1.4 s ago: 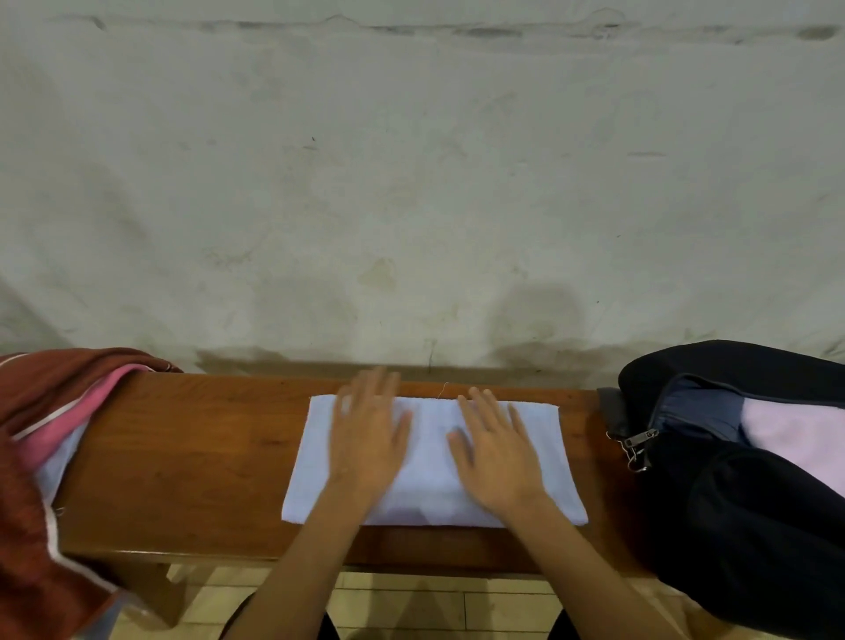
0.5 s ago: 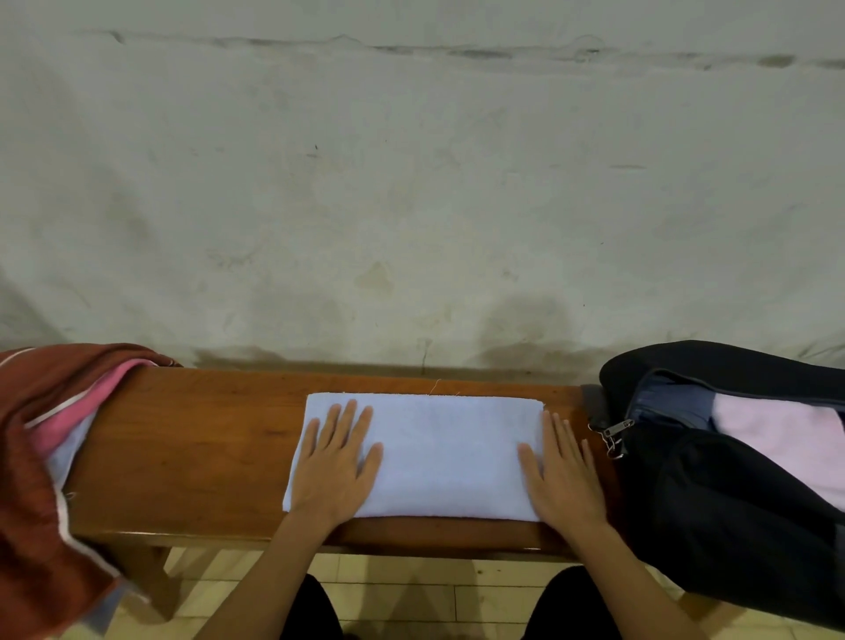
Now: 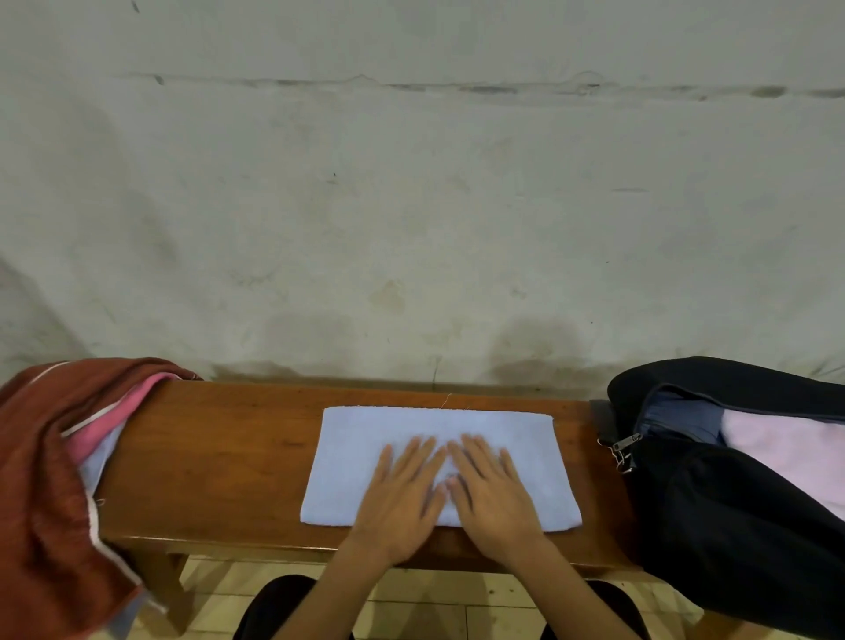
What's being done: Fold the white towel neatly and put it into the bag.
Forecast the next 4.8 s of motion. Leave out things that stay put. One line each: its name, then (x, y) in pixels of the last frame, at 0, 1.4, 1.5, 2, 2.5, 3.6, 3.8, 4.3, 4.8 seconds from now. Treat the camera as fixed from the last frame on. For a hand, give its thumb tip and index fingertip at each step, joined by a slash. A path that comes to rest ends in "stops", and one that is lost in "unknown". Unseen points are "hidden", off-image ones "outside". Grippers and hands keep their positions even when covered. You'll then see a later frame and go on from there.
white towel with stripes: (442, 462) (445, 480) (445, 481) (444, 493) (447, 490) (444, 506) (446, 513) (442, 506) (442, 500)
left hand: (445, 480)/(444, 439) (356, 498)/(325, 458) (358, 498)/(320, 465) (336, 506)/(316, 483) (352, 444)/(348, 421) (313, 564)/(308, 560) (308, 571)/(314, 583) (311, 545)/(316, 551) (313, 509)/(318, 518)
right hand: (454, 473)/(454, 448) (471, 486)/(478, 438) (475, 494)/(480, 443) (517, 509)/(520, 482) (544, 441)/(524, 399) (589, 558)/(594, 570) (587, 573)/(596, 590) (564, 529)/(559, 534) (578, 502)/(583, 516)

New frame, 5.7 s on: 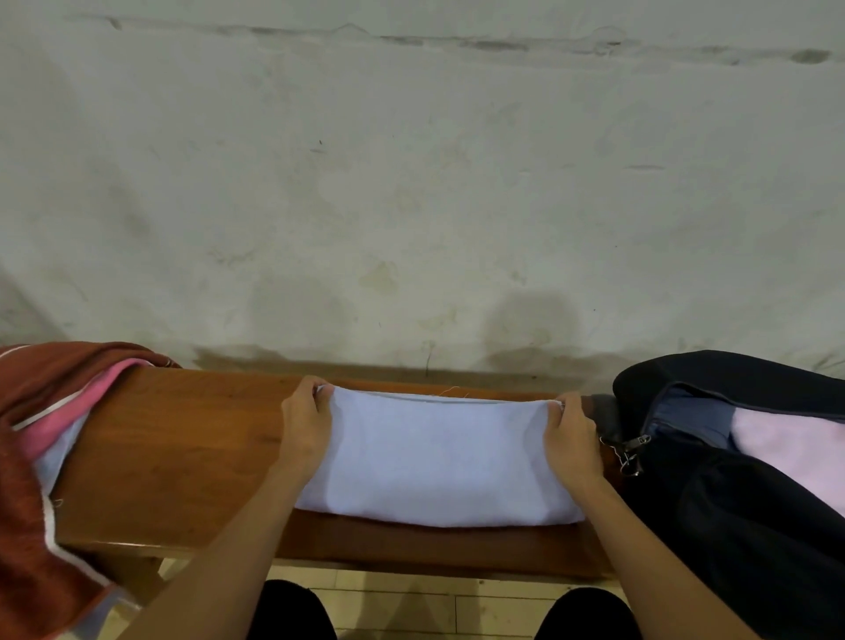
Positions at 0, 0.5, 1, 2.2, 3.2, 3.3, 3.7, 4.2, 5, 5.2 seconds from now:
white towel with stripes: (438, 462) (438, 454) (437, 451) (437, 451) (426, 479) (425, 479) (407, 475) (363, 484) (367, 479) (396, 484)
left hand: (322, 387)/(330, 392) (317, 382)/(323, 391) (436, 453)/(431, 432) (370, 426)/(349, 383) (332, 457)/(327, 414) (334, 455)/(343, 415) (318, 447)/(317, 402) (329, 409)/(322, 352) (363, 404)/(356, 350) (390, 415)/(393, 360)
right hand: (558, 402)/(553, 408) (561, 405)/(558, 408) (443, 461)/(446, 425) (474, 440)/(487, 395) (468, 477)/(458, 431) (473, 477)/(462, 430) (437, 527)/(453, 430) (370, 552)/(388, 436) (367, 507)/(381, 433) (421, 484)/(427, 428)

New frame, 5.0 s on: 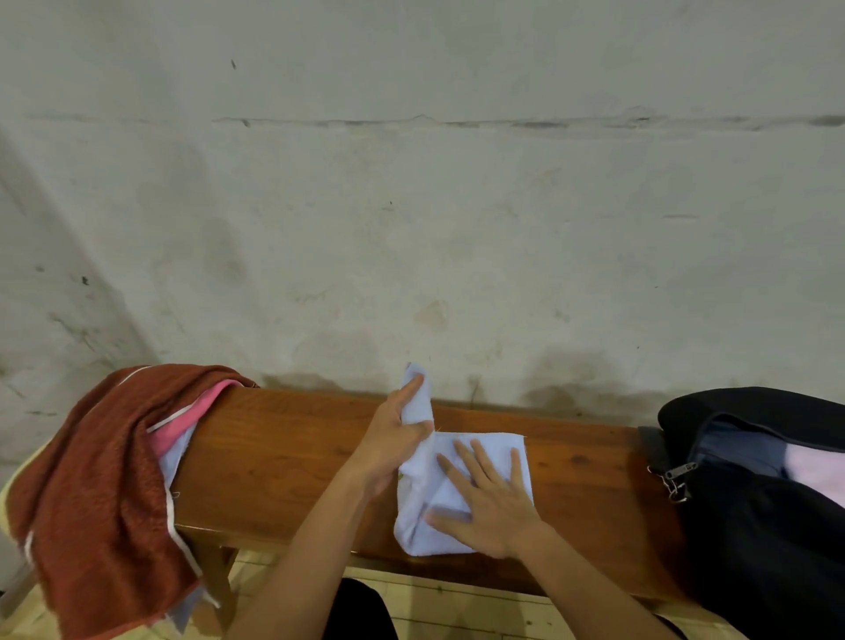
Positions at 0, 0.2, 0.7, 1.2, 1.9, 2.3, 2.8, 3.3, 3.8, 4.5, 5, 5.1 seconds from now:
white towel with stripes: (433, 486) (457, 492) (452, 476) (477, 480) (472, 485) (473, 487) (473, 487) (473, 487) (473, 502) (486, 508) (586, 456) (633, 450)
left hand: (430, 418)/(423, 373) (451, 431)/(453, 383) (504, 470)/(509, 418) (495, 478)/(486, 450) (420, 590)/(457, 517) (428, 558)/(462, 490) (465, 467)/(437, 430) (471, 471)/(440, 431) (444, 501)/(422, 457) (463, 505)/(436, 455) (541, 445)/(546, 406) (584, 436)/(590, 396)
right hand: (431, 513)/(441, 449) (480, 494)/(482, 447) (514, 501)/(504, 462) (533, 492)/(531, 504) (523, 520)/(535, 522) (528, 525)/(523, 483) (491, 480)/(494, 432) (486, 473)/(520, 443) (504, 492)/(515, 512) (527, 477)/(534, 486) (627, 421)/(631, 441) (678, 413)/(679, 430)

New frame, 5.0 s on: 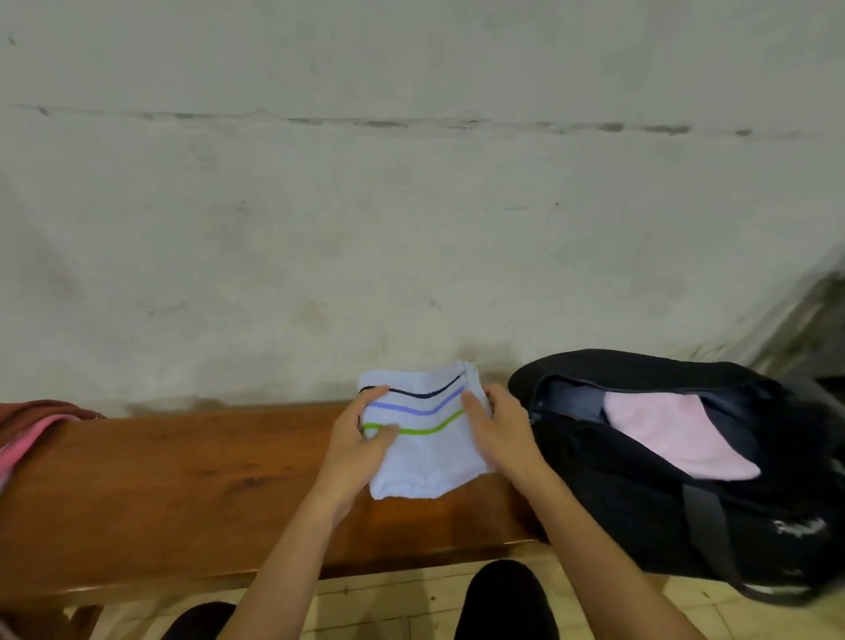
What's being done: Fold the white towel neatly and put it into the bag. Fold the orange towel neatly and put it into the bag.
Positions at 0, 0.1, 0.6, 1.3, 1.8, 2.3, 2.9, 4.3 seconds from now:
white towel with stripes: (424, 429) (459, 416) (651, 389) (674, 428) (672, 428) (595, 406) stops
orange towel with leaf border: (24, 414) (24, 414) (24, 414) (24, 414) (24, 414) (24, 414) (24, 414) outside
left hand: (392, 427)/(393, 390) (427, 412)/(429, 374) (617, 378)/(620, 345) (662, 454)/(631, 403) (662, 452)/(627, 410) (526, 343)/(523, 367) (135, 461)/(132, 479) (53, 404)/(58, 412)
right hand: (466, 392)/(471, 410) (502, 379)/(506, 393) (691, 376)/(690, 388) (714, 432)/(717, 407) (707, 447)/(708, 414) (532, 362)/(537, 375) (190, 427)/(208, 465) (100, 483)/(95, 475)

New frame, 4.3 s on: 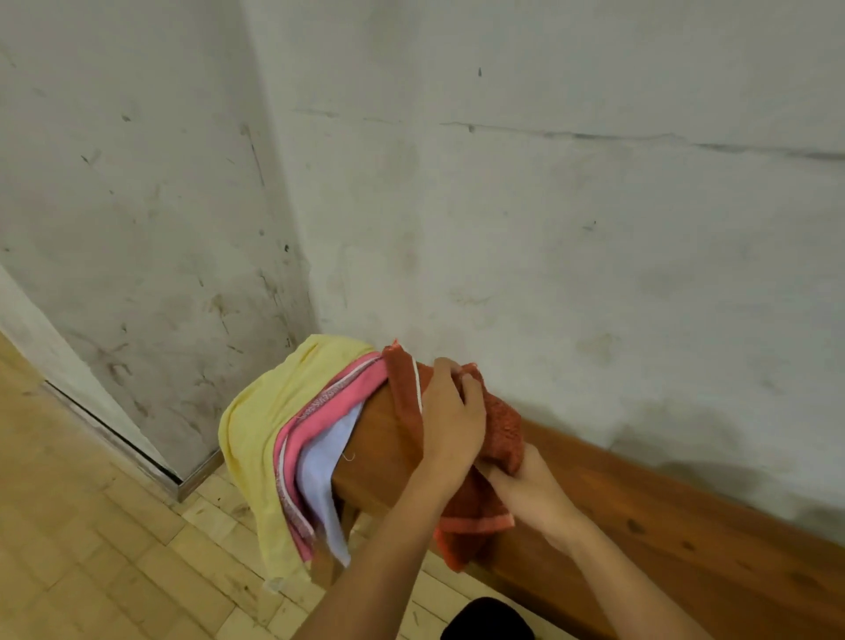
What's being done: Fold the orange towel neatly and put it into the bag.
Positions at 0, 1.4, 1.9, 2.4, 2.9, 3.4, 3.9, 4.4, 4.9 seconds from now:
orange towel with leaf border: (486, 446) (715, 567) (687, 598) (649, 583) (591, 550) (577, 537) (593, 534) (595, 531) (587, 525)
left hand: (463, 374)/(468, 383) outside outside (516, 513)/(502, 487) (519, 514)/(485, 462) (504, 525)/(455, 445) outside/(636, 538) outside/(599, 509) (630, 609)/(598, 542)
right hand: (470, 453)/(464, 443) (665, 595)/(661, 564) outside/(658, 562) outside/(667, 548) outside/(627, 528) (693, 615)/(688, 552) outside/(840, 563) outside/(794, 621) (802, 594)/(804, 632)

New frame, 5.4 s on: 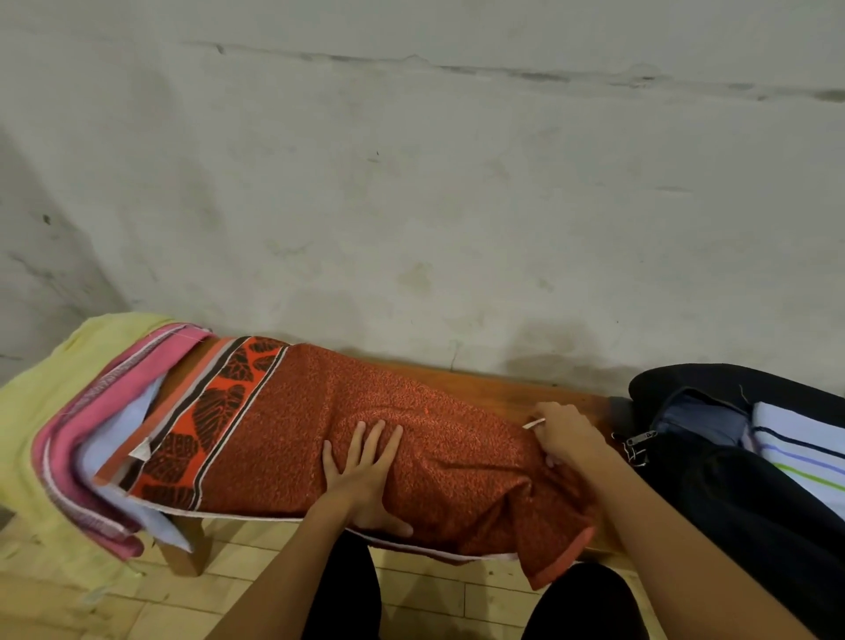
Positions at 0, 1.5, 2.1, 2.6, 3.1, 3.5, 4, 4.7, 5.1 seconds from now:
orange towel with leaf border: (363, 442) (386, 446) (384, 441) (379, 446) stops
left hand: (413, 534)/(397, 425) (447, 487)/(435, 435) (348, 431)/(311, 390) (346, 432)/(308, 390) (335, 437)/(304, 396) (339, 434)/(306, 394) (357, 436)/(324, 392) (313, 437)/(285, 411) (334, 416)/(311, 382)
right hand: (540, 429)/(534, 426) (511, 421)/(535, 390) (497, 435)/(526, 401) (511, 442)/(539, 407) (528, 470)/(559, 432) (529, 460)/(555, 424) (544, 464)/(573, 430) (526, 461)/(559, 429) (506, 437)/(528, 407)

